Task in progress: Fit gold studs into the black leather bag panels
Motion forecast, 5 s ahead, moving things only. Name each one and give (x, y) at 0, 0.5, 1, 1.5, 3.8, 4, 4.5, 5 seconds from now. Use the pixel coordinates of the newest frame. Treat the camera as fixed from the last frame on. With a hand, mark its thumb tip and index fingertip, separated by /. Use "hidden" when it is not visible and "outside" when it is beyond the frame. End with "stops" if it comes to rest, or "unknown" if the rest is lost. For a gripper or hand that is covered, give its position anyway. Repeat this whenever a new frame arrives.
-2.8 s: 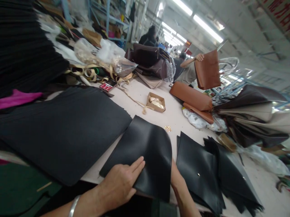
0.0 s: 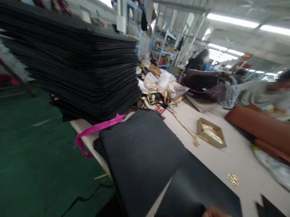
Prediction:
black leather panel: (204, 202) (205, 206) outside stops
black leather panel: (140, 157) (140, 157) (140, 157) (140, 157) outside outside (195, 211) outside
right hand: (192, 195)/(190, 189) outside outside outside unknown

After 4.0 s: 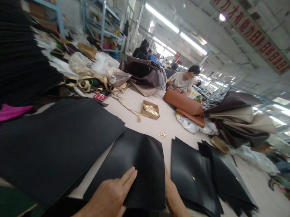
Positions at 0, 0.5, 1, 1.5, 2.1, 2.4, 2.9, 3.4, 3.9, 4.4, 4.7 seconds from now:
black leather panel: (134, 169) (134, 167) (131, 168) (126, 167) (119, 165) (118, 162) (131, 162) (203, 188) (206, 180) (217, 186) (216, 183)
stack of black leather panels: (193, 178) (193, 178) (193, 178) (193, 178) (193, 178) (193, 178) (193, 178) (193, 178) (193, 179) (204, 184) (206, 182)
gold stud: hidden hidden hidden (145, 164) (135, 176) (135, 176) (134, 173) (187, 188) (192, 182) (200, 185) (198, 184)
left hand: (111, 207)/(136, 173) (113, 212)/(135, 182) (127, 214)/(135, 183) (129, 213)/(134, 185) (129, 211)/(133, 187) (128, 207)/(134, 188) (122, 193)/(136, 189) (167, 189)/(168, 182) (182, 167)/(173, 161) (188, 170)/(187, 168) (185, 167)/(184, 167)

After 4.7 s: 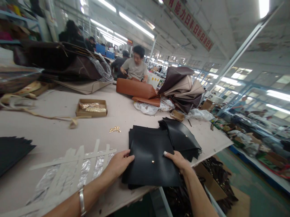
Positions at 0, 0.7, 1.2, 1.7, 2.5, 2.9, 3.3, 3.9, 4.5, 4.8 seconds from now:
black leather panel: (152, 157) (143, 156) (136, 168) (142, 161) (175, 131) (171, 135) (158, 147) hidden hidden hidden
stack of black leather panels: (151, 159) (143, 160) (139, 171) (142, 165) (174, 136) (170, 140) (120, 153) stops
gold stud: (153, 162) (144, 162) (139, 172) (140, 163) (177, 125) (175, 126) hidden hidden hidden hidden
left hand: (134, 155)/(136, 154) (123, 150)/(123, 148) (123, 153)/(125, 151) (120, 147)/(121, 149) (120, 149)/(121, 151) (116, 152)/(120, 146) (89, 184)/(101, 156) outside/(21, 197) unknown
right hand: (165, 152)/(164, 156) (160, 154)/(159, 151) (164, 160)/(162, 160) (162, 153)/(163, 149) (186, 134)/(184, 134) (187, 135)/(187, 135) unknown

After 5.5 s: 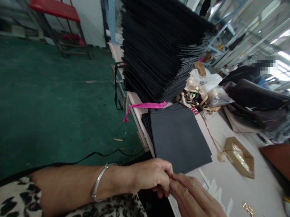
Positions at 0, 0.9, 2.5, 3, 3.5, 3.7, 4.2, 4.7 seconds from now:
black leather panel: (179, 139) (179, 139) (171, 166) (179, 164) (208, 206) (206, 209) (205, 208) (209, 210)
gold stud: hidden (162, 157) (171, 168) hidden hidden hidden hidden hidden
left hand: (172, 196)/(172, 184) (153, 161)/(157, 157) (162, 167)/(162, 172) unknown
right hand: (181, 190)/(169, 182) (166, 161)/(163, 158) (171, 167)/(170, 169) (194, 187)/(197, 188) unknown

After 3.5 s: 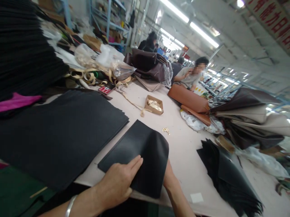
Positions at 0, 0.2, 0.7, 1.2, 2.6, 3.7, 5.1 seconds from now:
black leather panel: (138, 157) (140, 159) (141, 160) (143, 159) (144, 153) (182, 166) hidden
black leather panel: (61, 136) (61, 136) (61, 136) (61, 136) (61, 136) (61, 136) (65, 145)
gold stud: hidden hidden hidden hidden (145, 164) (179, 170) hidden
left hand: (121, 186)/(142, 159) (122, 190)/(141, 165) (130, 192)/(140, 168) (135, 193)/(140, 170) (136, 190)/(136, 175) (129, 186)/(141, 166) outside/(12, 177)

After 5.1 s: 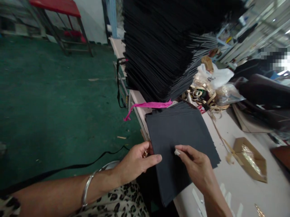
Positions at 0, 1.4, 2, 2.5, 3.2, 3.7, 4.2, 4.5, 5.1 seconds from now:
black leather panel: (179, 148) (190, 163) (228, 207) (212, 216) (216, 216) outside (220, 213) (220, 211) (216, 207)
gold stud post: (176, 152) (215, 192) hidden hidden outside outside hidden hidden hidden
left hand: (163, 158)/(162, 155) (208, 195)/(194, 185) outside outside outside outside outside outside outside
right hand: (177, 150)/(175, 148) (219, 194)/(217, 194) outside outside (271, 211)/(272, 212) unknown

